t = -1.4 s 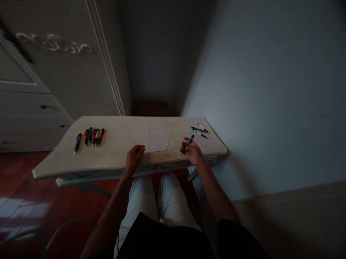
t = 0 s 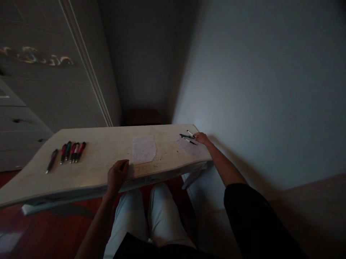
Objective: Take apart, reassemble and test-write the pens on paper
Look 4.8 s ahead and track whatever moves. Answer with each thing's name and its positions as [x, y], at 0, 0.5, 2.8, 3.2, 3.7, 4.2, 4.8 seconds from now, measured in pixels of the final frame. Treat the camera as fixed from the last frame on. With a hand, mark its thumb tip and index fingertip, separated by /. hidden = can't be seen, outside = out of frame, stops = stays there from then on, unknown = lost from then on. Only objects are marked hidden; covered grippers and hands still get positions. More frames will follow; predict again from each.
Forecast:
pink pen: [81, 151] [81, 151] [81, 151] [77, 153] [83, 154] [112, 153] [135, 152]
left hand: [128, 163]/[129, 162] [128, 162]/[128, 161] [77, 168]/[79, 165] [77, 164]/[76, 165] [76, 165]/[77, 166] [100, 162]/[101, 161] [128, 156]/[129, 156]
right hand: [194, 138]/[193, 136] [188, 144]/[187, 143] unknown

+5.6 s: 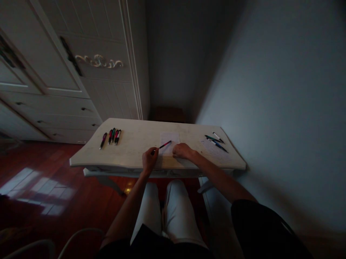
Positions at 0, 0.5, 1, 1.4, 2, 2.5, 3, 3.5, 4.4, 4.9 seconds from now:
pink pen: [163, 145] [164, 145] [165, 145] [165, 144] [165, 144] [164, 149] [166, 147] [164, 150] [168, 142] [167, 127]
left hand: [158, 149]/[158, 149] [159, 149]/[158, 150] [159, 149]/[158, 150] [159, 149]/[158, 150] [156, 148]/[155, 148] [156, 148]/[156, 150] [156, 150]/[158, 149] [158, 153]/[159, 151] [160, 143]/[159, 144] [162, 126]/[161, 128]
right hand: [174, 155]/[175, 155] [174, 155]/[175, 155] [173, 155]/[174, 154] [175, 154]/[174, 154] [177, 154]/[175, 154] [168, 153]/[167, 145] [164, 149]/[166, 149] [172, 143]/[169, 151] [180, 136]/[181, 147] [179, 124]/[179, 135]

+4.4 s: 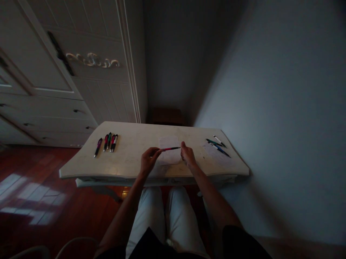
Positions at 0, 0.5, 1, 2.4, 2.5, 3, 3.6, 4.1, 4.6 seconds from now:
pink pen: [169, 149] [168, 132] [167, 136] [166, 138] [166, 138] [166, 145] stops
left hand: [162, 151]/[160, 151] [162, 132]/[161, 133] [161, 133]/[159, 139] [160, 133]/[158, 142] [160, 133]/[158, 143] [159, 140]/[158, 149] [162, 149]/[161, 149] [160, 145]/[160, 146] [160, 146]/[160, 145]
right hand: [182, 142]/[183, 154] [181, 129]/[181, 140] [177, 132]/[179, 141] [175, 137]/[174, 140] [175, 139]/[174, 140] [175, 146]/[175, 146] [178, 146]/[178, 153] [179, 146]/[177, 149] [178, 147]/[176, 148]

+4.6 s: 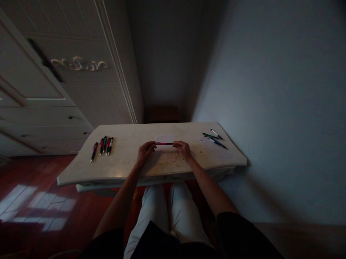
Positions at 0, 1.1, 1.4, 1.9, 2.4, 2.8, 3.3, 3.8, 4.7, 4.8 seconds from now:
left hand: [155, 145]/[155, 144] [158, 148]/[156, 145] [155, 144]/[157, 148] [156, 145]/[156, 149] [158, 148]/[158, 148] [158, 148]/[159, 147] [156, 148]/[158, 148] [154, 145]/[154, 151] stops
right hand: [174, 144]/[172, 145] [175, 142]/[176, 148] [175, 143]/[174, 147] [174, 143]/[174, 148] [175, 142]/[178, 149] [176, 141]/[178, 149] [175, 142]/[176, 148] [172, 146]/[172, 142] stops

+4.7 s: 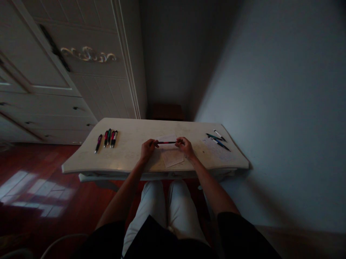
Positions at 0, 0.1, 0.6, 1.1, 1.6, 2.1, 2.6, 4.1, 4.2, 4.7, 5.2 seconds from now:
right hand: [175, 143]/[177, 140] [175, 142]/[177, 140] [178, 140]/[177, 145] [177, 141]/[177, 141] [180, 142]/[177, 141] [183, 144]/[179, 141] [175, 144]/[173, 139] stops

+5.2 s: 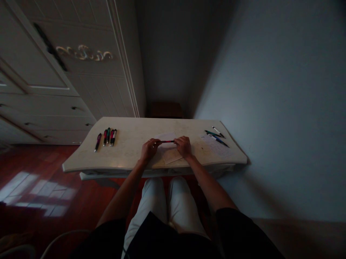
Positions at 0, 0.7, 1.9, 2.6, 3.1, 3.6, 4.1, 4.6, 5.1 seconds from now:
pink pen: [167, 142] [167, 141] [164, 142] [162, 143] [159, 141] [159, 143] [159, 143] [157, 139] [158, 139]
left hand: [160, 142]/[161, 142] [160, 142]/[161, 143] [162, 143]/[160, 136] [156, 140]/[157, 145] [154, 141]/[157, 141] [154, 141]/[158, 141] [156, 141]/[159, 141] [152, 140]/[155, 140] [158, 144]/[160, 140]
right hand: [174, 142]/[173, 142] [174, 142]/[172, 141] [174, 142]/[173, 141] [175, 141]/[175, 143] [180, 139]/[178, 141] stops

